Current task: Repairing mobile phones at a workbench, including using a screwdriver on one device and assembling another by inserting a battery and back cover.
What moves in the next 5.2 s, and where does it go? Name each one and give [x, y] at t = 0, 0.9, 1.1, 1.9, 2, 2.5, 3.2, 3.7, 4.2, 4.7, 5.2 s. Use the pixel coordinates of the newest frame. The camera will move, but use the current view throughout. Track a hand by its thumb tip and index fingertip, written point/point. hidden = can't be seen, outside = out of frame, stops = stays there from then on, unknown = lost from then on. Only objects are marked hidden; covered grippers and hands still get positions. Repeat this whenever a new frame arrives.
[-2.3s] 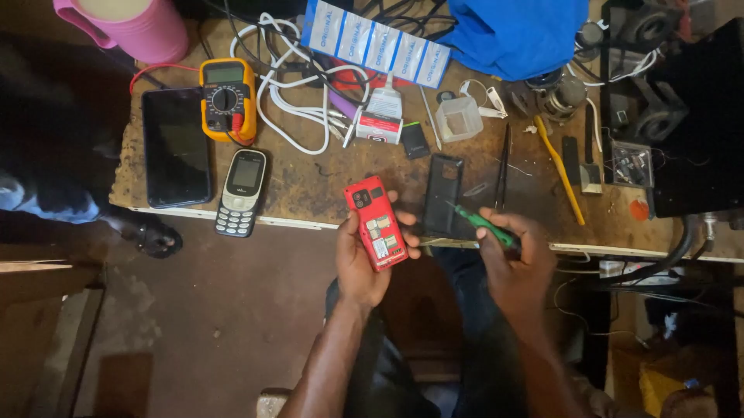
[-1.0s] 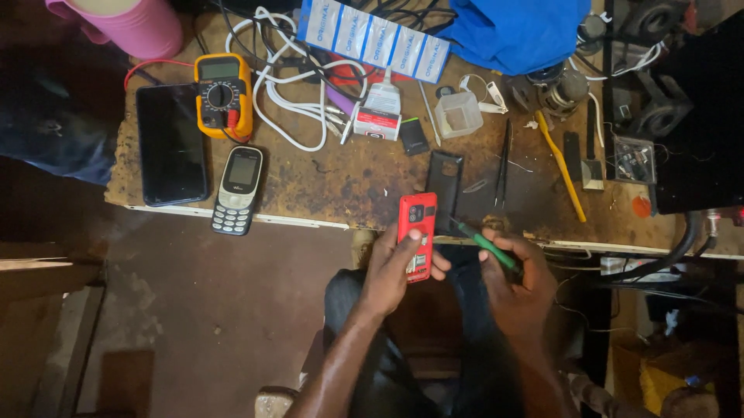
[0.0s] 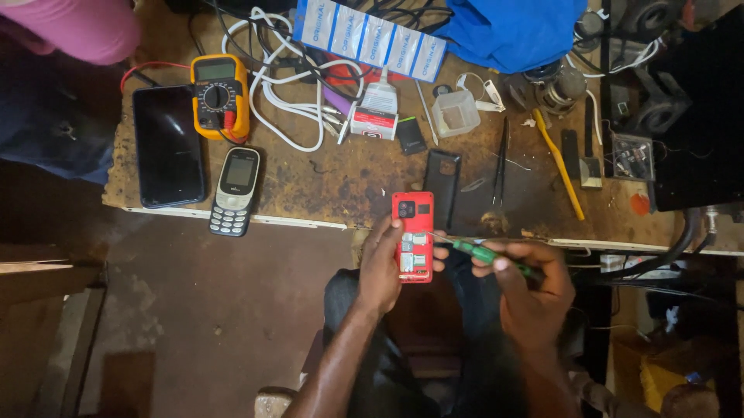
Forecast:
red phone without back cover: [413, 237] [415, 243] [416, 243] [418, 245] [418, 245] [418, 245] [401, 237] [383, 226] [386, 227] [380, 223] [366, 219]
green-handled screwdriver: [482, 253] [480, 254] [480, 255] [481, 256] [481, 256] [482, 259] [494, 271] [479, 294] [468, 289] [449, 280] [433, 263]
left hand: [399, 219]/[423, 210] [416, 226]/[430, 218] [415, 227]/[429, 219] [416, 229]/[430, 221] [416, 229]/[430, 221] [417, 232]/[430, 226] [378, 221]/[421, 206] [353, 215]/[400, 188] [360, 216]/[404, 190] [355, 214]/[395, 186] [341, 210]/[381, 184]
right hand: [499, 261]/[512, 252] [493, 261]/[507, 252] [492, 262]/[506, 252] [495, 263]/[508, 255] [494, 264]/[509, 257] [493, 264]/[507, 256] [502, 282]/[523, 272] [483, 304]/[495, 291] [474, 301]/[479, 286] [452, 292]/[445, 273] [428, 273]/[432, 254]

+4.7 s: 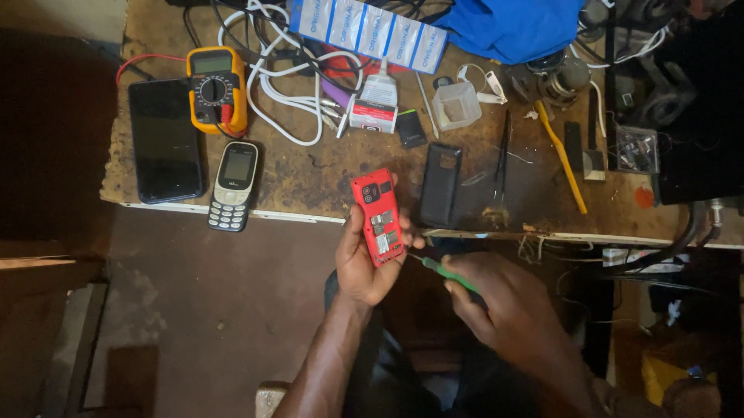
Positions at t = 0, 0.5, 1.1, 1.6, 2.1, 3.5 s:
red phone without back cover: [379, 217] [365, 213] stops
green-handled screwdriver: [449, 274] [432, 257] [431, 258] [427, 261] stops
left hand: [353, 208]/[394, 180] [340, 204]/[380, 178] stops
right hand: [452, 287]/[445, 267] [427, 268]/[432, 248] [430, 270]/[435, 248] [423, 267]/[433, 256] [424, 274]/[420, 257] [418, 268]/[430, 255]

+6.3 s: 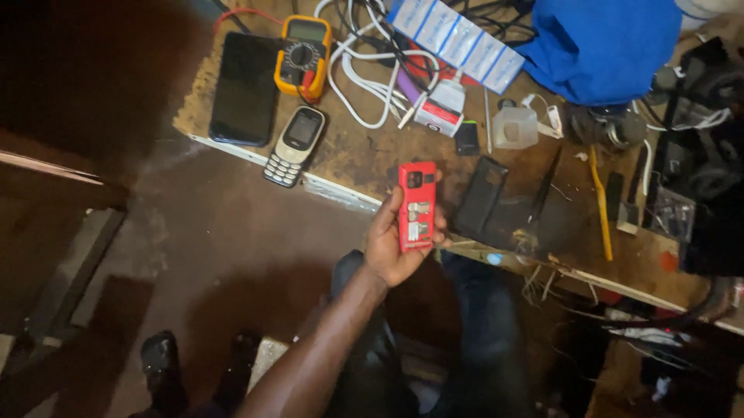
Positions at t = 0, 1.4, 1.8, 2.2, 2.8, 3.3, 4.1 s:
red phone without back cover: [417, 207] [421, 211] [420, 212] [423, 215] [428, 228] stops
green-handled screwdriver: hidden [524, 244] [523, 246] [530, 252] [491, 282] [482, 273] [482, 275]
left hand: [395, 185]/[435, 196] [398, 191]/[442, 199] [397, 192]/[443, 200] [404, 196]/[444, 192] [399, 198]/[454, 198] [404, 199]/[457, 200] [405, 201]/[456, 201]
right hand: [727, 383]/[684, 358] [530, 252]/[544, 248] [530, 255]/[545, 249] [541, 267]/[563, 261] [499, 298]/[516, 288] [488, 288]/[502, 276] [489, 289]/[502, 279]

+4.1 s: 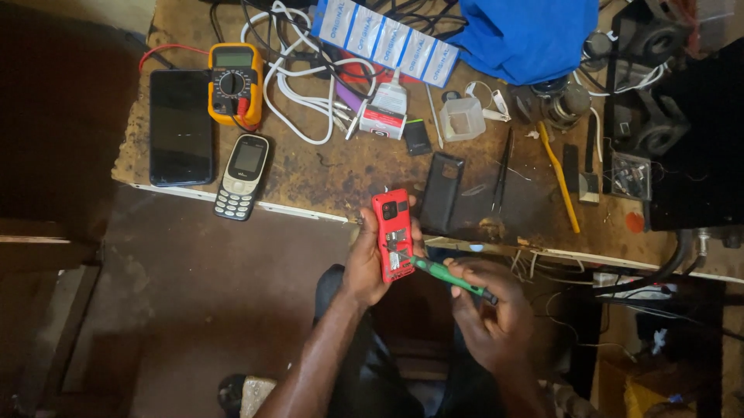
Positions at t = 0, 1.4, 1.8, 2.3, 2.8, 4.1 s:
green-handled screwdriver: [446, 275] [448, 276] [440, 276] [433, 276] stops
left hand: [362, 212]/[415, 202] [358, 216]/[419, 204] [357, 216]/[417, 203] [358, 216]/[417, 201] [359, 216]/[418, 201] [383, 221]/[423, 209]
right hand: [456, 288]/[466, 276] [460, 291]/[470, 280] [466, 298]/[459, 295] [456, 298]/[454, 301] [458, 301]/[456, 301] [455, 304]/[448, 303]

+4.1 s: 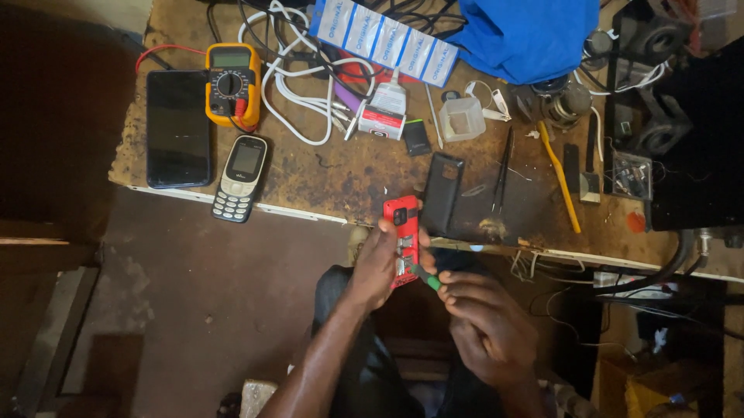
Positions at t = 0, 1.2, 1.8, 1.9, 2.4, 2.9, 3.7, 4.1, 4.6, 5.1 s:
red phone without back cover: [402, 240] [405, 243] [398, 241] [396, 240] [395, 241] [394, 241] [387, 235] stops
green-handled screwdriver: [431, 281] [434, 280] [431, 272] [439, 273] [436, 275] [435, 269] [428, 260] [421, 258] [410, 253] [397, 251]
left hand: [382, 223]/[423, 210] [369, 220]/[427, 211] [349, 217]/[420, 207] [348, 215]/[418, 205] [348, 215]/[417, 204] [345, 215]/[418, 206] [344, 213]/[407, 203] [346, 209]/[403, 202] stops
right hand: [456, 306]/[448, 306] [462, 304]/[453, 304] [445, 281]/[445, 265] [437, 285]/[441, 259] [430, 285]/[437, 266] [427, 276]/[438, 258] [416, 267]/[429, 251] [407, 264]/[419, 249] [394, 259]/[402, 239] [388, 262]/[390, 244]

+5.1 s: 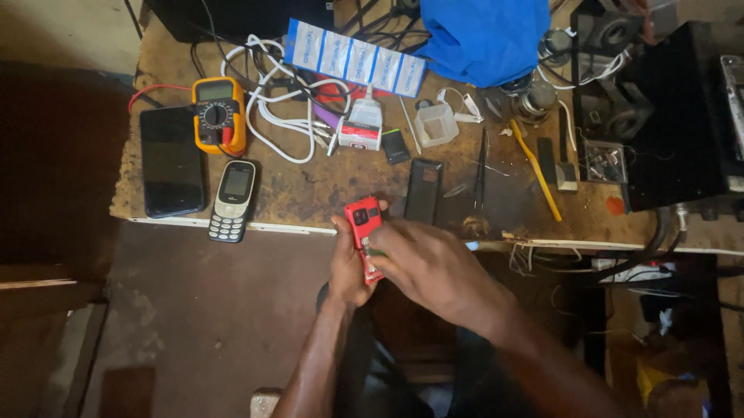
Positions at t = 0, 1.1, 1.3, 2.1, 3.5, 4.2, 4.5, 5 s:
green-handled screwdriver: [375, 251] [471, 244] [476, 227] [460, 226] [449, 245] [433, 257] [413, 248] [427, 250]
left hand: [329, 218]/[383, 203] [327, 216]/[382, 202] [330, 216]/[385, 202] [330, 209]/[383, 195] [342, 209]/[389, 203] stops
right hand: [368, 262]/[369, 244] [456, 245]/[480, 236] [465, 229]/[484, 226] [459, 228]/[474, 226] [451, 251]/[471, 246] [437, 266]/[439, 264] [434, 268]/[426, 272] [425, 258]/[425, 240]

